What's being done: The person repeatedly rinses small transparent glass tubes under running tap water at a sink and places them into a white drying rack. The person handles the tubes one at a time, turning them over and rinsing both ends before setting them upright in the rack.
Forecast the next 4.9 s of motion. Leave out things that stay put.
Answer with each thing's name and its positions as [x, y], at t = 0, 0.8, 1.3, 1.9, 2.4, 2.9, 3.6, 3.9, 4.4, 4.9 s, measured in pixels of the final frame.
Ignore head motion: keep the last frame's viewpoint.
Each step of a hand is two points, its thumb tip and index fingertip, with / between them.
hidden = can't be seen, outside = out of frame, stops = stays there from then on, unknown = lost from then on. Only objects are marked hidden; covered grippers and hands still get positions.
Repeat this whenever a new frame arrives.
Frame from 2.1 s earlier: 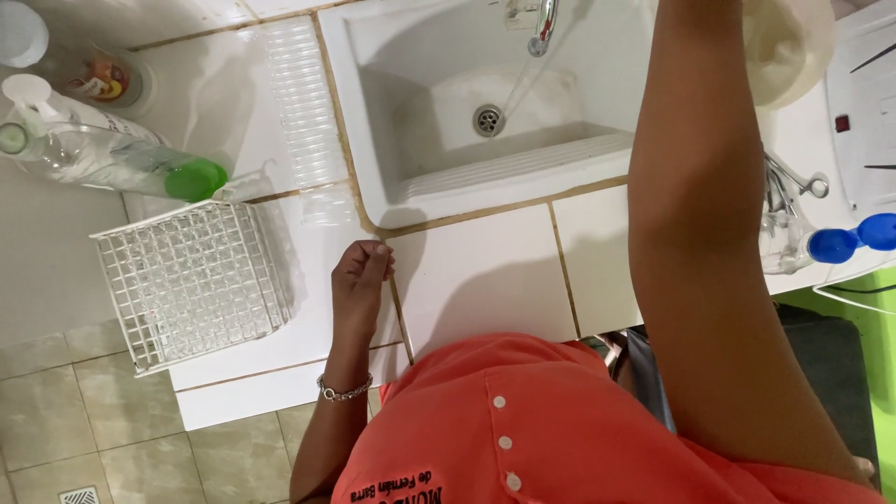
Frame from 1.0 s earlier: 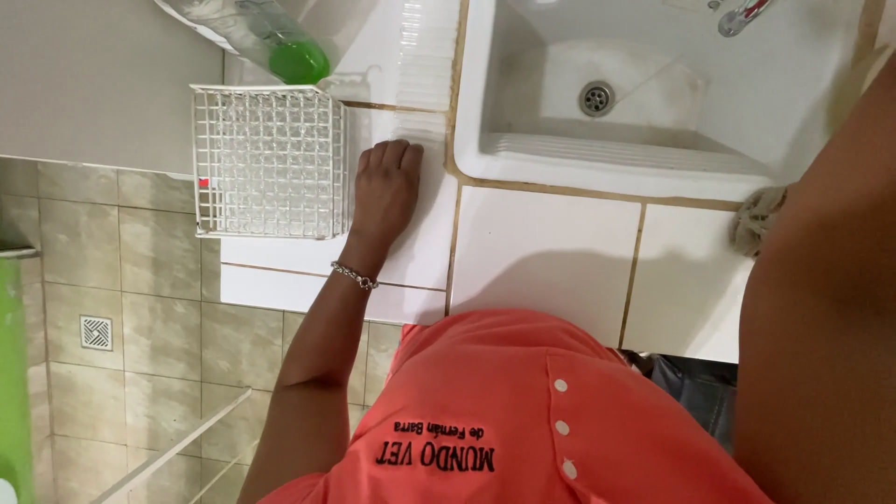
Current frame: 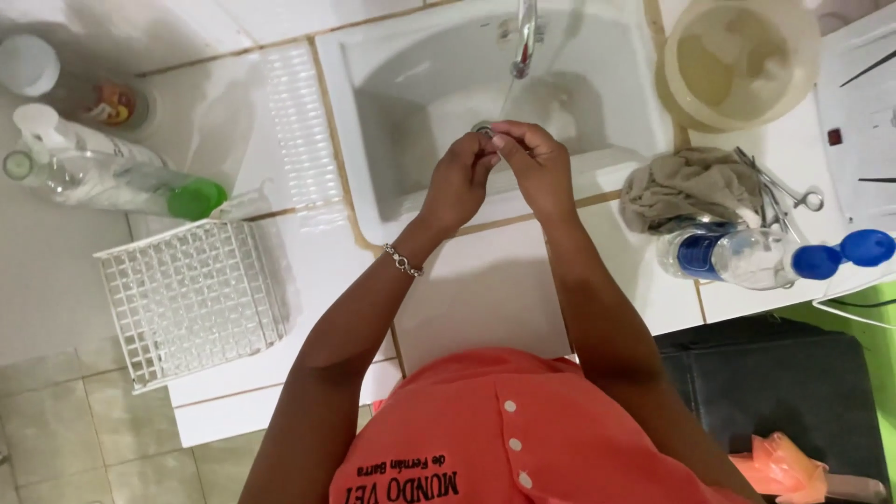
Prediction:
small clear glass tube: [486, 134] [503, 107] [502, 93] [506, 104] [501, 97] [501, 101] [508, 97] [499, 99] [484, 99] [486, 98]
left hand: [492, 153]/[491, 149] [503, 122]/[508, 117] [501, 96]/[502, 88] [496, 103]/[509, 96] [497, 96]/[506, 80] [491, 117]/[494, 114] [491, 116]/[495, 114] [479, 114]/[482, 113] [469, 109]/[469, 103] [468, 107]/[468, 110]
right hand: [495, 138]/[497, 121] [504, 101]/[508, 88] [520, 94]/[518, 90] [504, 129]/[490, 109] [496, 129]/[494, 125] [501, 104]/[503, 100] [506, 100]/[505, 100] [536, 82]/[523, 82] [517, 97]/[505, 86] [516, 97]/[503, 87]

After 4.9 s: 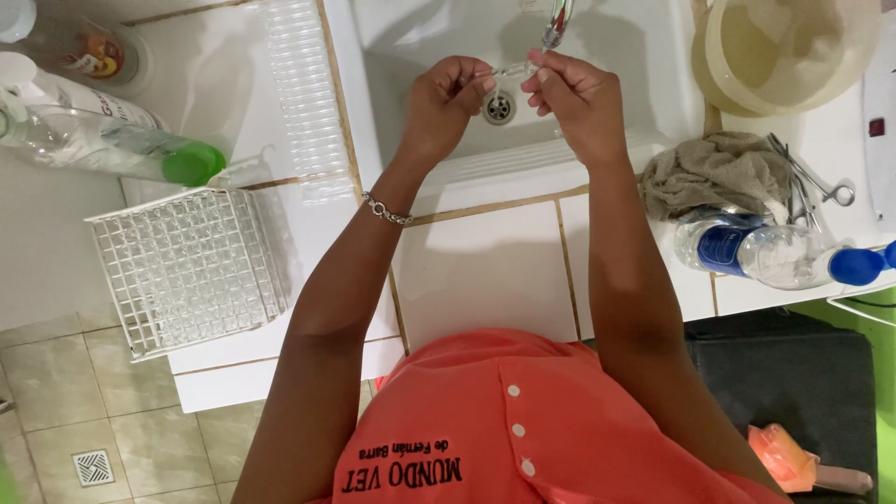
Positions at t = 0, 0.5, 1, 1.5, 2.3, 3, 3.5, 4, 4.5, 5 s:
white wire test tube rack: [186, 273] [186, 273] [186, 273] [186, 273] [186, 273] [186, 273] [186, 273] [211, 262] [219, 268] [227, 330]
small clear glass tube: [511, 71] [504, 73] [514, 71] [524, 69] [499, 120] [478, 163] [437, 195] [338, 313] [274, 354] [275, 289]
left hand: [489, 80]/[489, 83] [500, 66]/[499, 48] [506, 51]/[518, 32] [507, 70]/[519, 71] [524, 101]/[559, 71] [460, 161]/[467, 168] [161, 242]/[168, 234] [117, 208]/[111, 211] [137, 234]/[137, 229] [156, 365]/[158, 383]
right hand: [543, 71]/[529, 59] [516, 88]/[515, 80] [509, 101]/[517, 81] [539, 77]/[538, 65] [510, 120]/[516, 116] [475, 170]/[478, 165] [435, 199]/[433, 190] [335, 335]/[341, 331] [269, 358]/[262, 356] [260, 275]/[265, 271]

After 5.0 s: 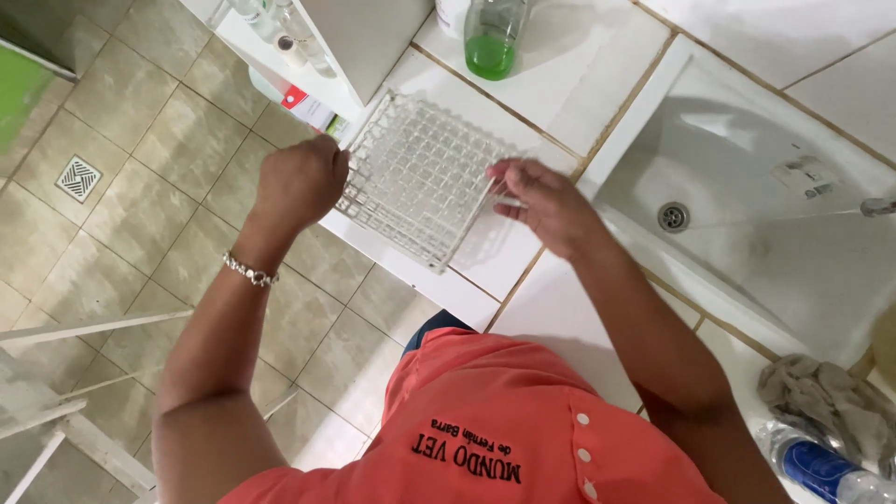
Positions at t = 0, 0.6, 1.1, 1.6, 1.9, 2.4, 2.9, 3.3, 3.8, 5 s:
white wire test tube rack: [420, 179] [426, 141] [423, 143] [425, 143] [426, 152] stops
small clear glass tube: [496, 185] [442, 62] [474, 117] [476, 132] [484, 123] hidden hidden hidden hidden hidden
small clear glass tube: hidden hidden hidden hidden hidden hidden hidden hidden [597, 180] [798, 225]
left hand: [349, 155]/[329, 167] [407, 213]/[409, 230] [420, 207]/[404, 226] [426, 216]/[408, 220] [426, 216]/[405, 219] [574, 159]/[577, 142] [536, 148]/[544, 137] [535, 165]/[541, 169] [576, 181]/[584, 174] [779, 217]/[774, 217]
right hand: [509, 166]/[495, 166] [443, 63]/[431, 60] [481, 126]/[473, 104] [479, 139]/[474, 123] [498, 139]/[490, 128] [618, 157]/[621, 149] [577, 179]/[584, 168] [570, 186]/[572, 174] [602, 189]/[614, 173] [821, 235]/[835, 227]

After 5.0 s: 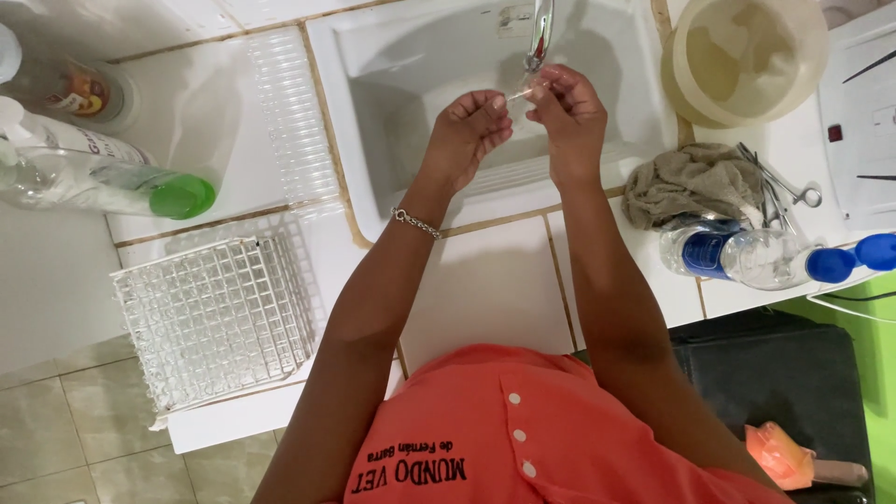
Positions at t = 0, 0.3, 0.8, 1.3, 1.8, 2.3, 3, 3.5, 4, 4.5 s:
small clear glass tube: [519, 95] [513, 101] [505, 105] [493, 79] [495, 94] [491, 87] [487, 50] [479, 76] [436, 173] hidden
left hand: [502, 102]/[502, 100] [516, 93]/[523, 86] [512, 90]/[520, 75] [478, 65]/[483, 64] [481, 92]/[495, 93] [482, 71]/[485, 69] [481, 31]/[493, 25] [451, 70]/[455, 63] [436, 174]/[435, 159] [444, 190]/[425, 160]
right hand: [538, 91]/[541, 73] [513, 123]/[515, 106] [503, 137]/[501, 124] [502, 136]/[502, 126] [505, 138]/[501, 133] [502, 134]/[500, 126] [501, 136]/[499, 129] [488, 119]/[485, 106] [523, 82]/[527, 71] [468, 133]/[466, 141]

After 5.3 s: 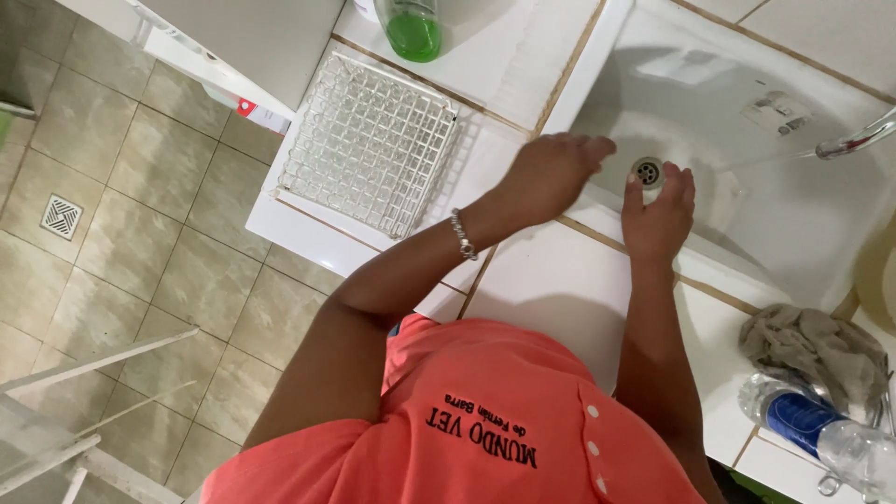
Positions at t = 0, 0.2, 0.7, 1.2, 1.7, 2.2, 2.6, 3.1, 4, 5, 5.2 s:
small clear glass tube: hidden hidden [401, 95] [410, 102] [413, 111] hidden hidden hidden hidden hidden hidden
small clear glass tube: hidden hidden hidden hidden [539, 159] [702, 176] [755, 174] [770, 166] [756, 172] [750, 150] [739, 158]
left hand: [595, 166]/[602, 153] [479, 95]/[493, 83] [395, 99]/[399, 88] [398, 107]/[405, 94] [408, 121]/[413, 96] [407, 121]/[410, 117] [430, 121]/[425, 111] [683, 181]/[675, 188] [742, 167]/[761, 166] [749, 143]/[751, 150] [731, 149]/[731, 149]
right hand: [638, 177]/[670, 160] [632, 180]/[656, 168] [573, 158]/[582, 143] [518, 154]/[520, 143] [533, 161]/[535, 152] [724, 181]/[740, 179] [742, 168]/[793, 164] [760, 165]/[814, 159] [721, 207]/[728, 191] [722, 211]/[721, 201] [723, 211]/[720, 202]

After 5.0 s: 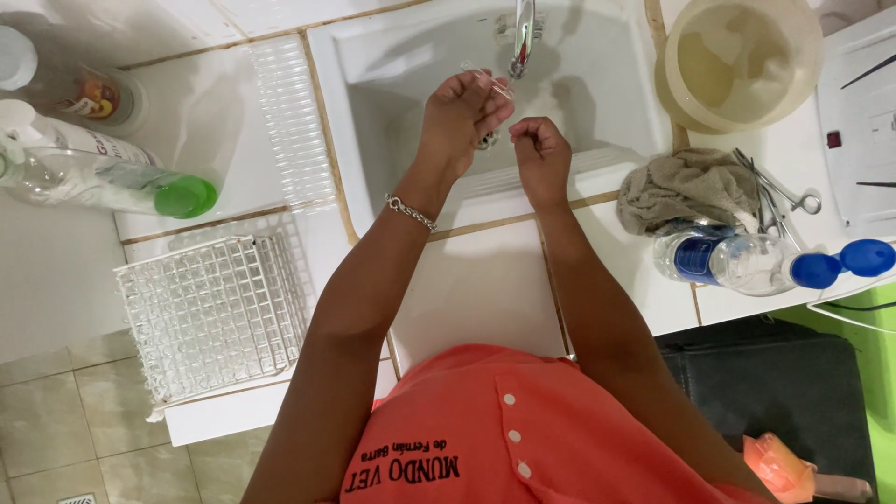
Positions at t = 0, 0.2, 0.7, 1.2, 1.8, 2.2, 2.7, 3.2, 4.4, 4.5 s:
small clear glass tube: [493, 84] [497, 92] [500, 91] [481, 83] [484, 64] [475, 63] [499, 89] [470, 87] [166, 241] [169, 241]
left hand: [486, 80]/[495, 84] [486, 90]/[486, 90] [490, 94]/[486, 86] [484, 92]/[481, 70] [481, 77]/[488, 48] [480, 72]/[474, 41] [487, 89]/[482, 87] [458, 106]/[468, 80] [180, 248]/[164, 240] [188, 251]/[169, 239]
right hand: [523, 137]/[514, 132] [523, 137]/[513, 134] [524, 139]/[513, 134] [522, 139]/[511, 133] [521, 138]/[510, 133] [521, 138]/[511, 134] [520, 137]/[512, 134] [518, 141]/[505, 139] [340, 210]/[332, 210] [333, 214]/[326, 213]

